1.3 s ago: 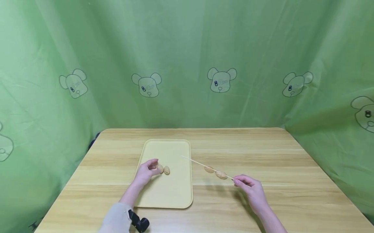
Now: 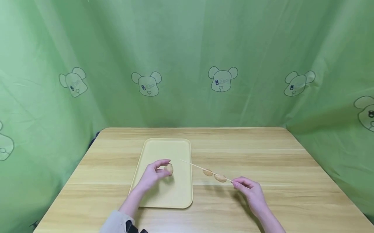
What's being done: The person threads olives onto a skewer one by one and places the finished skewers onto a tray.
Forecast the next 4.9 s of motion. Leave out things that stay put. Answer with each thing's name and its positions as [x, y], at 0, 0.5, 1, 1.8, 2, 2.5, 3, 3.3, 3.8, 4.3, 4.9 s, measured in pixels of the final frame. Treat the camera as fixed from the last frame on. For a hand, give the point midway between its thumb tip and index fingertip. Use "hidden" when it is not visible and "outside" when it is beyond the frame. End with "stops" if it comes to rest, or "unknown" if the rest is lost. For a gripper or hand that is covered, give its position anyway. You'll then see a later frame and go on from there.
wooden skewer with olives: [213, 173] [212, 173] [211, 174] [210, 178] [210, 178] [210, 178] [210, 179] [210, 179] [210, 179] [207, 180] [204, 180]
tan olive: [169, 168] [172, 169] [171, 169] [169, 168] [170, 168] [169, 168] [169, 168] [169, 169] [169, 169] [174, 172] [177, 173]
left hand: [179, 166] [182, 168] [181, 168] [179, 167] [179, 166] [179, 166] [180, 167] [180, 168] [180, 169] [184, 172] [187, 173]
right hand: [241, 181] [240, 181] [239, 182] [239, 185] [239, 185] [239, 186] [240, 186] [239, 186] [239, 185] [236, 185] [232, 185]

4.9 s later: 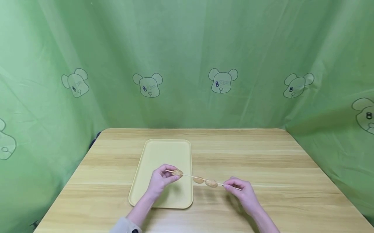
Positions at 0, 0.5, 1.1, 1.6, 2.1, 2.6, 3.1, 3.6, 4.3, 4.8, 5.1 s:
wooden skewer with olives: [204, 180] [202, 180] [201, 180] [204, 181] [202, 181] [207, 179] [210, 178] [213, 172] stops
tan olive: [178, 173] [180, 174] [183, 175] [186, 176] [185, 176] [189, 175] [192, 175] [196, 167] stops
left hand: [187, 173] [189, 174] [192, 175] [195, 176] [195, 176] [185, 170] [176, 163] [174, 164] [177, 168] stops
right hand: [232, 185] [230, 184] [229, 185] [231, 186] [231, 186] [235, 184] [238, 183] [239, 180] stops

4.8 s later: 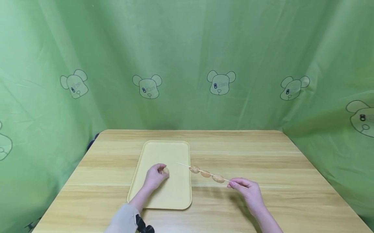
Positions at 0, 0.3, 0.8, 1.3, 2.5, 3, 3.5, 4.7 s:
wooden skewer with olives: [211, 174] [211, 174] [214, 175] [215, 179] [213, 182] [211, 180] [212, 181] [207, 182]
tan olive: [195, 170] [195, 170] [198, 171] [197, 174] [195, 178] [194, 177] [194, 177] [189, 178]
tan olive: [166, 172] [167, 170] [170, 170] [172, 173] [169, 171] [170, 170] [174, 172] [178, 174]
left hand: [177, 170] [178, 168] [182, 169] [184, 172] [182, 170] [183, 169] [182, 171] [186, 174]

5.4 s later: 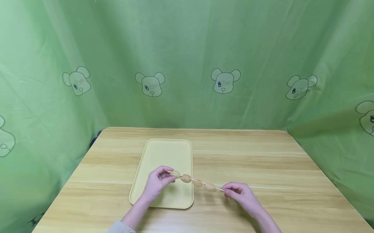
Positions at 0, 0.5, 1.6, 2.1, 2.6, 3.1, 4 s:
wooden skewer with olives: [203, 184] [189, 185] [179, 174] [172, 171] [168, 171] stops
tan olive: [186, 179] [175, 177] [171, 158] [170, 155] stops
tan olive: [175, 174] [166, 171] [167, 151] stops
left hand: [184, 174] [173, 168] [147, 175] [143, 184] [146, 184] [147, 186] unknown
right hand: [231, 189] [218, 197] [194, 188] [182, 180] [175, 179] [174, 180] [173, 182]

